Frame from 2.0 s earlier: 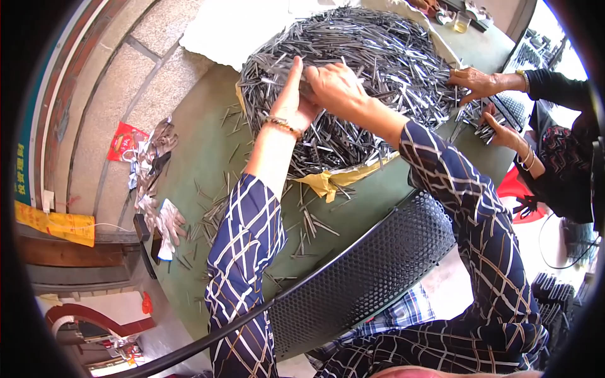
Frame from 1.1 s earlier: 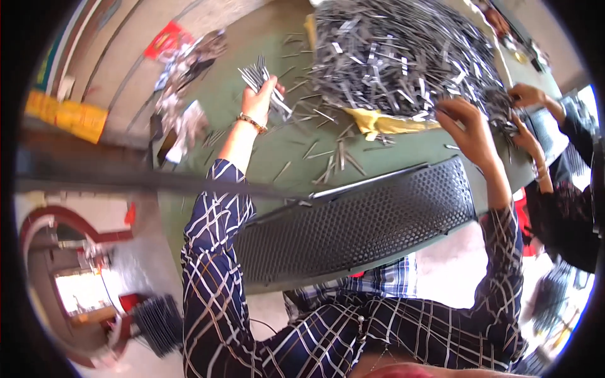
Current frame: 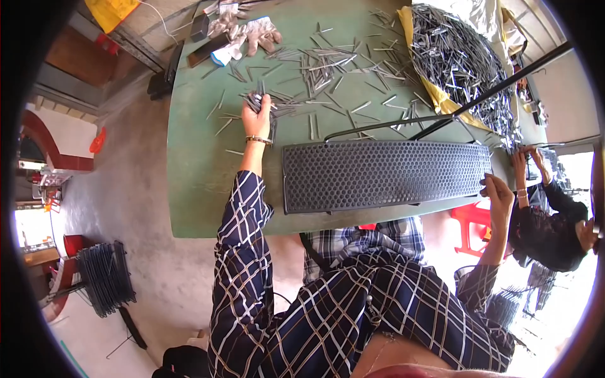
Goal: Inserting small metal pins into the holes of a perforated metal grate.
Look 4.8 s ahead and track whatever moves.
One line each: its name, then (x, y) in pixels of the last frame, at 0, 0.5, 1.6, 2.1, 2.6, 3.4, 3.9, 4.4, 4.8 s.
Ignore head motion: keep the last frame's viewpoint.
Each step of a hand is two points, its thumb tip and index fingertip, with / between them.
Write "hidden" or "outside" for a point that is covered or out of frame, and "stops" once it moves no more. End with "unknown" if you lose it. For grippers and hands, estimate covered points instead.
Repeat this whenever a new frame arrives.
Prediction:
bunch of small metal pins: (257, 101) (256, 114) (257, 124) (262, 167) (263, 165) (269, 176) (261, 201) (269, 197) (271, 197)
black perforated metal grate: (392, 175) (391, 173) (388, 169) (387, 168) (384, 155) (389, 159) (385, 181) stops
left hand: (265, 95)/(262, 97) (250, 96)/(252, 100) (267, 116)/(264, 116) (262, 146)/(262, 148) (276, 167)/(267, 170) (282, 176)/(280, 181) (272, 198)/(276, 199) (280, 197)/(275, 201) (283, 197)/(276, 202)
right hand: (490, 181)/(487, 175) (482, 182)/(478, 176) (486, 189)/(482, 184) (503, 187)/(502, 183) (488, 162)/(479, 158) (482, 155)/(475, 152) (485, 173)/(478, 168) stops

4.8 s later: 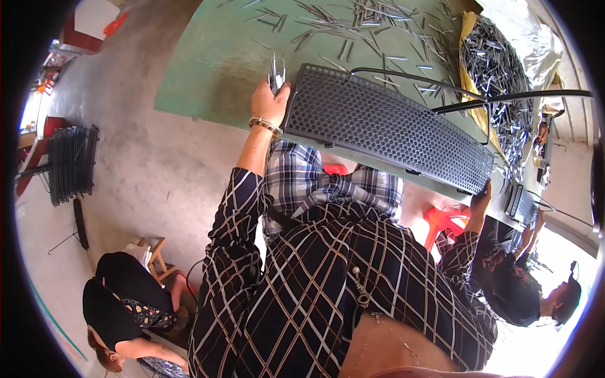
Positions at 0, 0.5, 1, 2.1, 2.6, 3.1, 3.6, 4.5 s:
bunch of small metal pins: (277, 78) (273, 79) (249, 60) (311, 113) (308, 113) (306, 112) (309, 104) (315, 107)
black perforated metal grate: (399, 129) (403, 127) (404, 112) stops
small metal pin: hidden hidden hidden (326, 66) (312, 51) hidden hidden hidden
small metal pin: hidden hidden hidden hidden hidden hidden (319, 82) (313, 51)
left hand: (289, 83)/(278, 86) (287, 81)/(277, 83) (265, 58)/(261, 57) (326, 113)/(330, 107) (323, 112)/(326, 103) (321, 109)/(322, 104) (325, 100)/(326, 95) (330, 104)/(332, 101)
right hand: (489, 183)/(485, 175) (491, 181)/(487, 174) (466, 138)/(467, 128) (333, 53)/(331, 55) (316, 52)/(317, 43) (313, 59)/(315, 51) (322, 74)/(324, 76) (319, 54)/(321, 49)

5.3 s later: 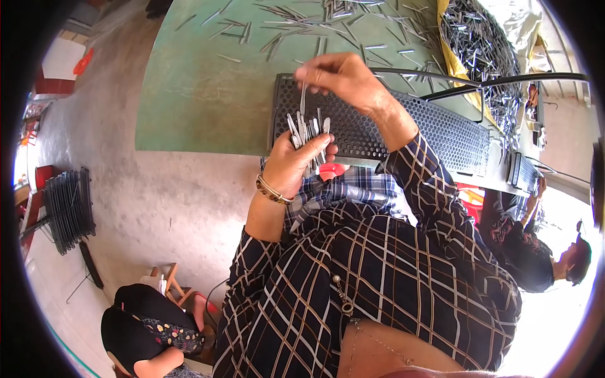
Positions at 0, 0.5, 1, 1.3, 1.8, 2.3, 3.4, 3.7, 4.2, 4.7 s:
small metal pin: (303, 98) (297, 68) hidden hidden hidden hidden hidden hidden hidden hidden
right hand: (302, 77)/(301, 78) (304, 70)/(305, 62) (302, 83)/(303, 76) (303, 79)/(304, 73) (304, 88)/(309, 81) (327, 70)/(325, 71) (306, 106)/(309, 104) (321, 63)/(321, 66) (318, 71)/(317, 64) (316, 86)/(318, 79)

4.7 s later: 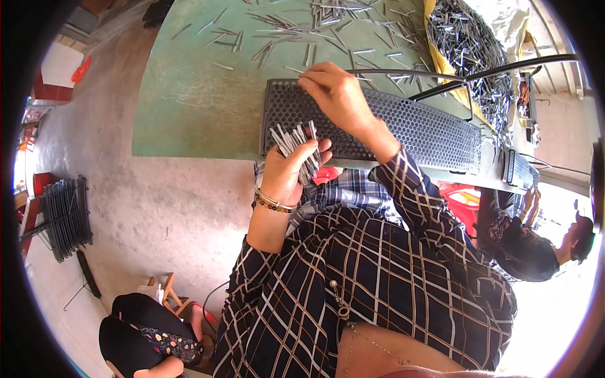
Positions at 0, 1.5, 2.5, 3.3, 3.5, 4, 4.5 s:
bunch of small metal pins: (297, 146) (312, 148) (313, 149) (313, 140) stops
small metal pin: hidden hidden hidden (340, 96) (326, 75) hidden hidden
left hand: (312, 142)/(312, 135) (328, 141)/(332, 138) (332, 143)/(335, 137) (331, 132)/(331, 127) stops
right hand: (302, 88)/(303, 82) (320, 77)/(320, 70) (318, 87)/(320, 81) (346, 80)/(344, 74) (335, 77)/(336, 66) (326, 89)/(325, 79) (327, 119)/(324, 116)

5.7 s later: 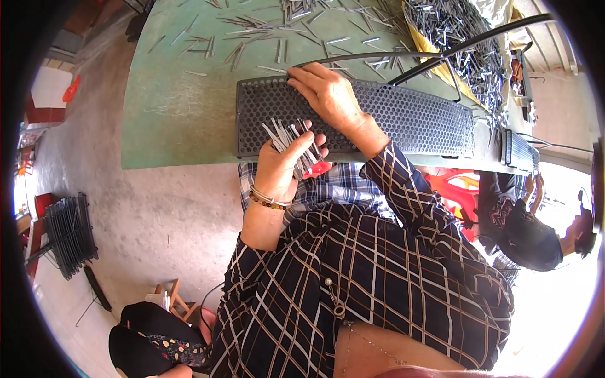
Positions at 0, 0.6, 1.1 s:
right hand: (298, 84)/(295, 72) (302, 101)/(307, 94) (321, 91)/(319, 90)

